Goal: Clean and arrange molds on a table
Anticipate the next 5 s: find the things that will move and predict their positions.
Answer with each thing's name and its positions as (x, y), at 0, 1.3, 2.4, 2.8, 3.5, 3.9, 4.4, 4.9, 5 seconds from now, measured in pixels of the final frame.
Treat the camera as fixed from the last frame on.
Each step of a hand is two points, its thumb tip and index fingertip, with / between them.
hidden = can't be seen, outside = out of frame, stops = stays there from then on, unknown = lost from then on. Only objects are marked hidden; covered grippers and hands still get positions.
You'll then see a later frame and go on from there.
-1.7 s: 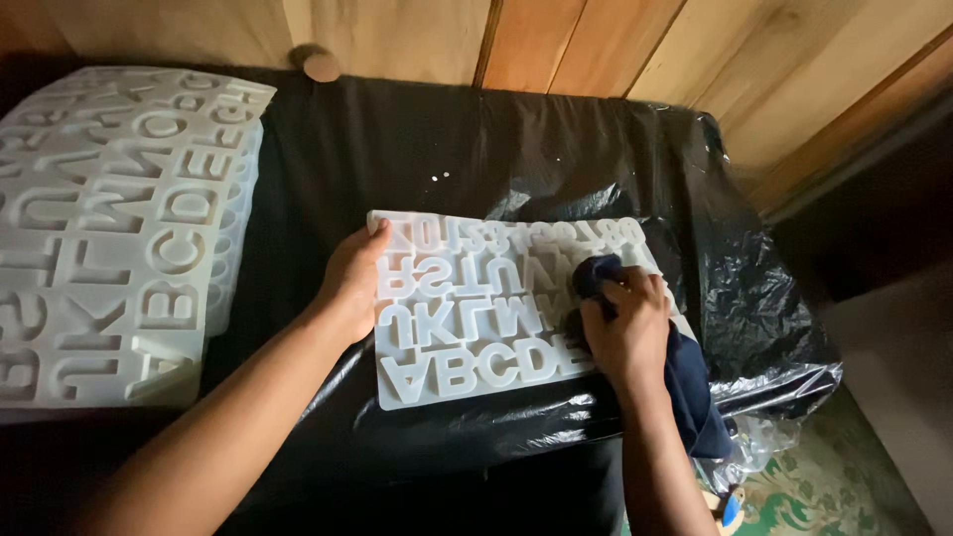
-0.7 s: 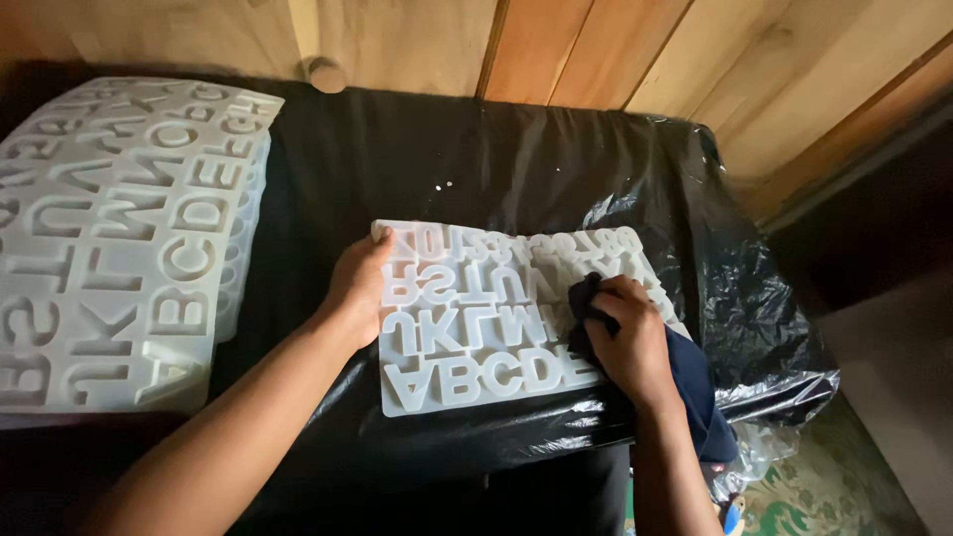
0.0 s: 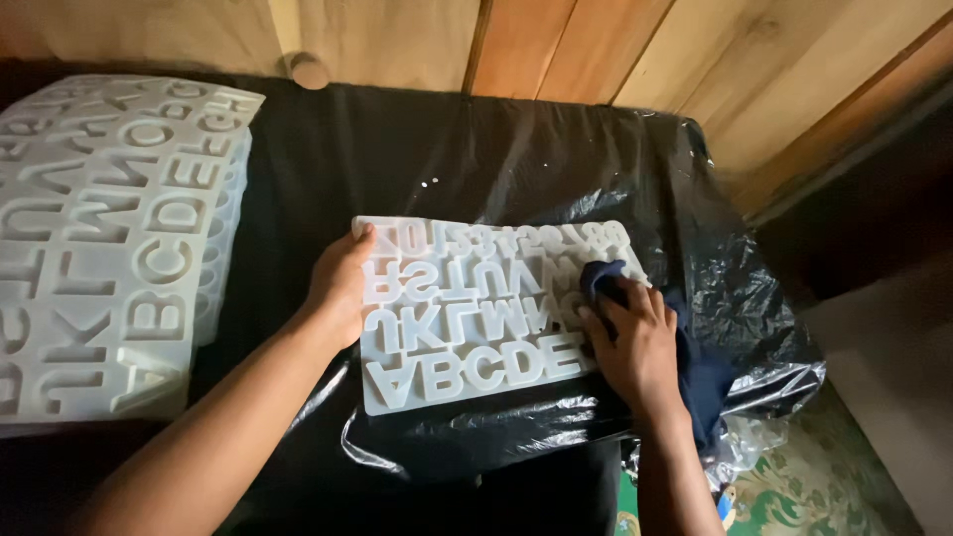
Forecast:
navy blue cloth: (685, 357) (681, 351) (661, 354) (680, 366) (692, 358) (587, 367) (603, 363) (479, 398) (483, 399)
right hand: (583, 315)/(596, 309) (612, 306)/(626, 296) (609, 351)/(616, 324) (643, 344)/(654, 336) (691, 295)/(698, 321) (549, 384)/(546, 362) (618, 328)/(623, 343) (426, 417)/(405, 395) (418, 421)/(413, 400)

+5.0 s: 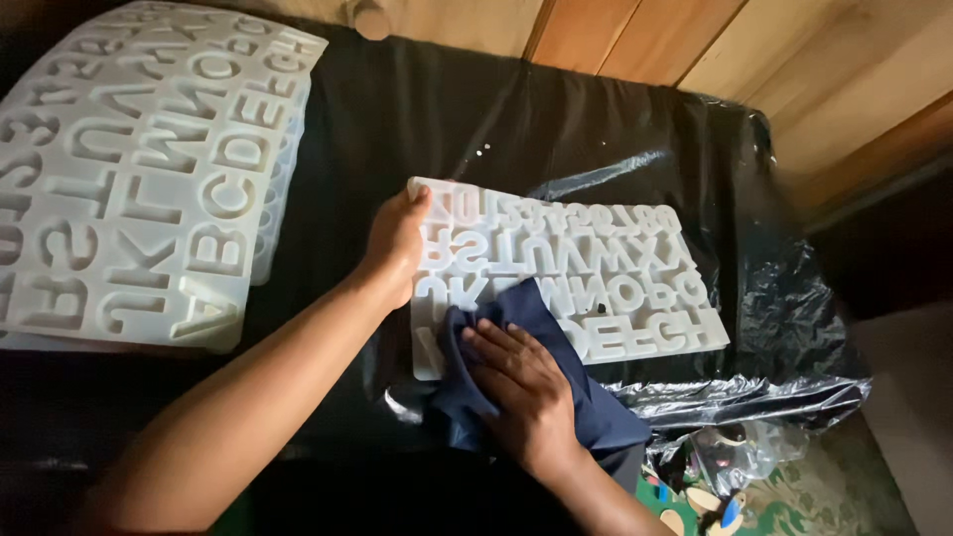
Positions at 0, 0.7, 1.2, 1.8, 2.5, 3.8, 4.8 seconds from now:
white alphabet mold: (557, 278) (559, 282) (557, 277) (557, 275) (588, 318) (630, 164) (479, 246)
navy blue cloth: (533, 372) (538, 385) (552, 378) (566, 372) (558, 340) (699, 281) (694, 322)
left hand: (427, 189)/(442, 200) (429, 192)/(450, 188) (427, 189)/(444, 199) (430, 186)/(448, 178) (446, 275)/(450, 224) (418, 155)/(430, 128) (358, 258)/(329, 188)
right hand: (465, 386)/(463, 364) (498, 391)/(488, 368) (500, 369)/(489, 363) (546, 365)/(555, 335) (449, 297)/(469, 255) (483, 137)/(504, 73) (668, 198)/(675, 203)

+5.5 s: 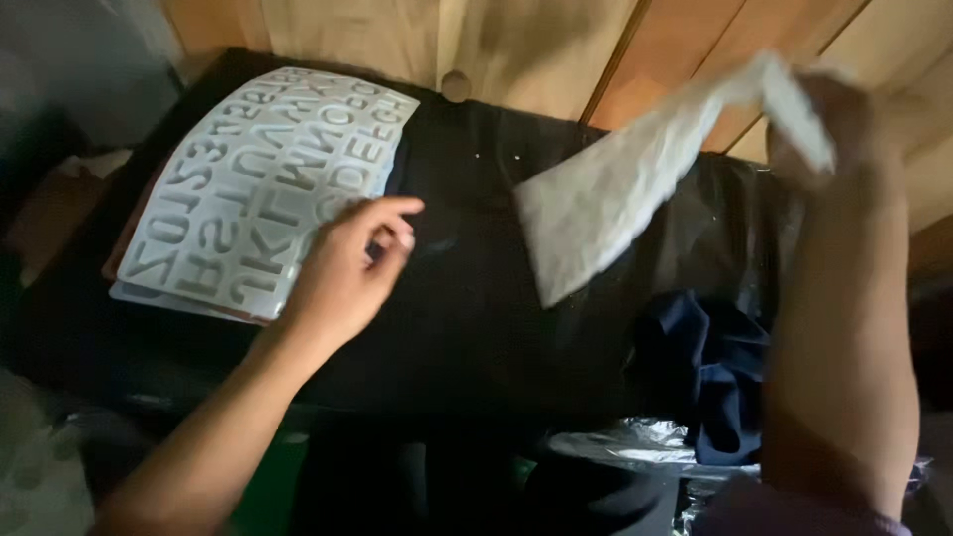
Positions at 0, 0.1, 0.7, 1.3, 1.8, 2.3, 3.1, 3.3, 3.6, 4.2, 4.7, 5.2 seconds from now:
white alphabet mold: (655, 164) (682, 96) (684, 236) (740, 266) (740, 266) (691, 230) (714, 229) (752, 220) stops
yellowish white alphabet mold: (268, 186) (268, 186) (274, 198) (464, 79) (613, 98) (555, 198) (580, 199) (589, 204) (592, 211) (609, 235) (808, 81) (808, 81)
brown alphabet mold: (122, 246) (122, 246) (122, 246) (122, 246) (122, 246) (122, 246) (122, 246) (122, 246) (122, 246) (281, 189) (328, 127) (659, 89)
left hand: (404, 245)/(416, 211) (365, 232)/(373, 196) (182, 215)/(141, 201) (390, 46)/(407, 17) (542, 86)/(554, 58) (502, 243)/(474, 205) (528, 264)/(506, 194) (536, 269)/(509, 196) (552, 273)/(532, 193) (224, 145)/(189, 166) (317, 48)/(297, 20) (593, 46)/(568, 50)
right hand: (786, 128)/(789, 112) (806, 66)/(808, 82) (725, 301)/(704, 267) (657, 206)/(554, 228) (702, 115)/(701, 40) (681, 250)/(706, 235) (742, 262)/(774, 253) (639, 247)/(641, 245) (651, 238)/(656, 230) (673, 262)/(684, 268) (529, 196)/(520, 207) (720, 90)/(688, 79)

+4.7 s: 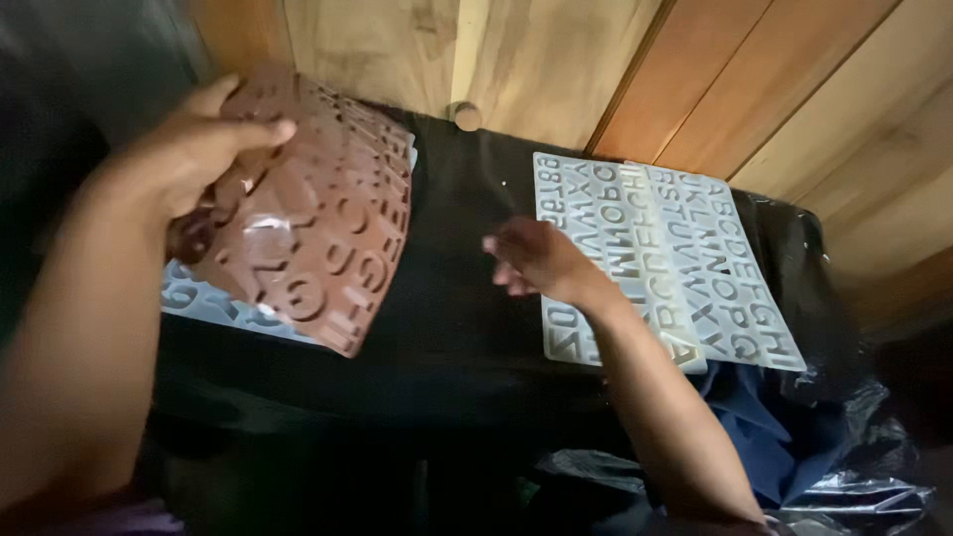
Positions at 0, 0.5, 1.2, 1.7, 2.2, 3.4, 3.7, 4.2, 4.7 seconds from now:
white alphabet mold: (712, 265) (712, 265) (712, 265) (736, 261) (773, 272) (736, 269) stops
brown alphabet mold: (305, 208) (580, 203) (517, 216) (496, 232) (478, 231) (463, 238) (447, 240) stops
oval mold with heart cavity: hidden (375, 128) (375, 128) (375, 128) (375, 128) (375, 128) (375, 128) (271, 213) (202, 201)
bluish oval mold with heart cavity: hidden (347, 170) (347, 170) (347, 170) (347, 170) (347, 170) (347, 170) (258, 289) (219, 284)
white oval mold with heart cavity: hidden hidden (308, 141) (308, 141) (308, 141) (308, 141) (308, 141) (288, 136) (267, 145)
left hand: (293, 124)/(273, 93) (544, 121)/(525, 113) (481, 217)/(459, 159) (497, 247)/(476, 197) (576, 387)/(593, 308) (550, 361)/(573, 280) (521, 298)/(525, 219) (279, 215)/(200, 190) (200, 213)/(195, 214)
right hand: (497, 241)/(489, 248) (657, 157)/(632, 140) (679, 228)/(709, 212) (757, 268)/(809, 280) (871, 281)/(884, 290) (670, 242)/(686, 243) (668, 250)/(687, 243) (647, 234)/(649, 225) (374, 237)/(384, 243)

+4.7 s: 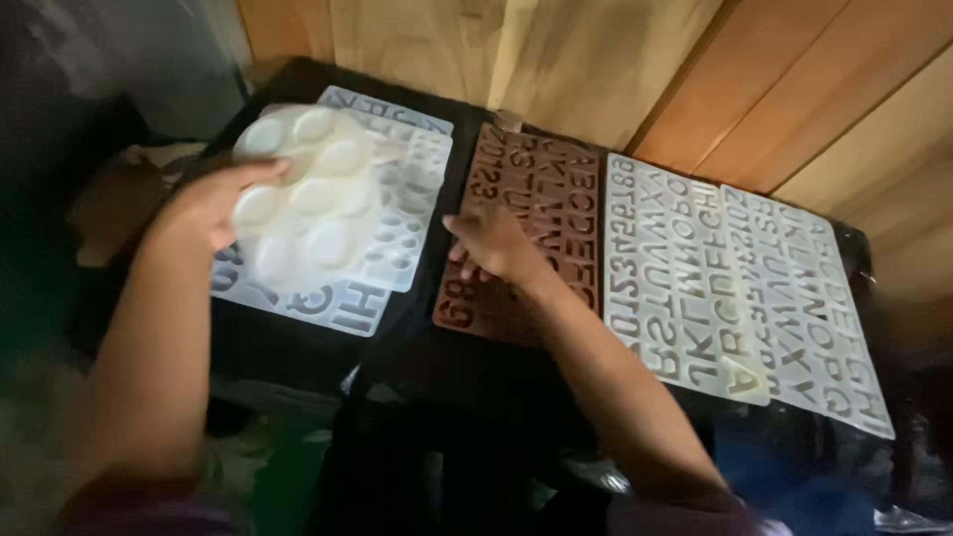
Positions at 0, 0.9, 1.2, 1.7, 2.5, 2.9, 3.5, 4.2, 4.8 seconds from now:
rectangular gem shapes mold: (395, 205) (402, 191) (402, 189) (400, 172) (427, 155) (473, 150) (534, 337) (535, 384) (535, 386)
oval mold with heart cavity: (305, 167) (284, 207) (275, 202) (231, 174) (287, 141) (251, 211) (279, 248) (278, 234) (278, 234)
bluish oval mold with heart cavity: (305, 246) (282, 290) (278, 290) (255, 260) (310, 221) (242, 304) (237, 329) (232, 321) (232, 321)
white oval mold with heart cavity: (351, 127) (312, 139) (306, 138) (266, 126) (313, 155) (336, 168) (357, 209) (366, 215) (363, 217)
left hand: (294, 180)/(286, 181) (271, 205)/(269, 181) (262, 198)/(269, 181) (216, 175)/(217, 167) (286, 143)/(284, 152) (252, 207)/(253, 210) (284, 230)/(270, 170) (387, 252)/(375, 221) (400, 273)/(379, 225)
right hand: (446, 220)/(452, 228) (416, 190)/(416, 190) (411, 196)/(418, 191) (420, 167)/(424, 168) (424, 160)/(463, 142) (500, 126)/(499, 112) (570, 312)/(546, 254) (585, 339)/(568, 294) (550, 310)/(532, 280)

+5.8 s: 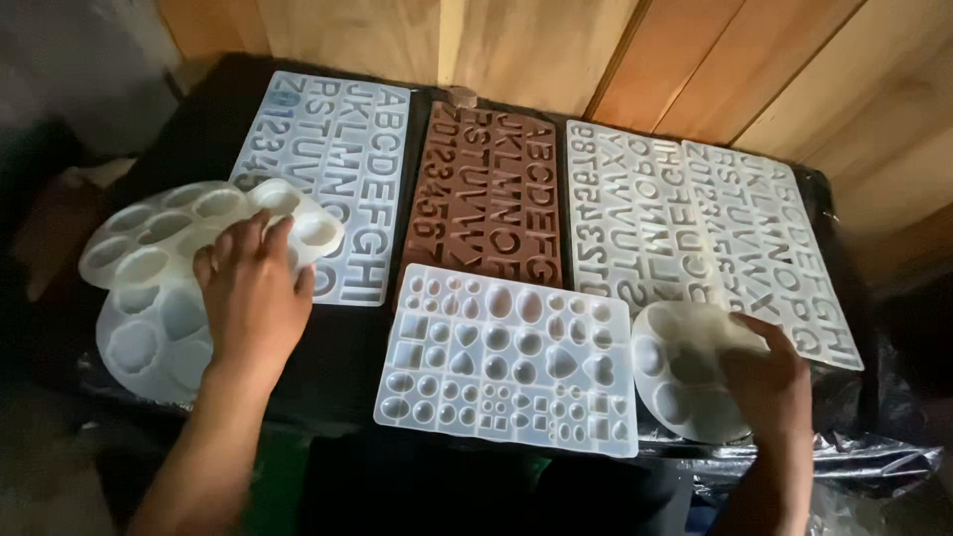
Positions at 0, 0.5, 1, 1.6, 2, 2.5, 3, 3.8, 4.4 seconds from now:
bluish oval mold with heart cavity: (171, 339) (171, 339) (171, 339) (317, 329) (315, 333) (353, 258) (462, 193) (452, 196) (478, 178)
white oval mold with heart cavity: (700, 369) (693, 370) (697, 369) (697, 369) (697, 369) (697, 369) (701, 368) (718, 228) (720, 228)
small six-cavity white mold: (261, 231) (307, 239) (419, 312) (538, 304) (660, 216) (618, 192) stops
left hand: (311, 274)/(288, 225) (326, 275)/(336, 275) (430, 348)/(430, 353) (377, 385)/(361, 297) (337, 403)/(340, 319) (367, 307)/(359, 232) (468, 240)/(479, 174) (411, 197)/(397, 155) (423, 178)/(411, 151)
right hand: (732, 360)/(737, 324) (724, 374)/(745, 326) (558, 356)/(538, 314) (605, 326)/(618, 274) (720, 239)/(729, 215) (662, 229)/(671, 210) (712, 343)/(716, 314) (744, 226)/(792, 207) (598, 306)/(589, 297)

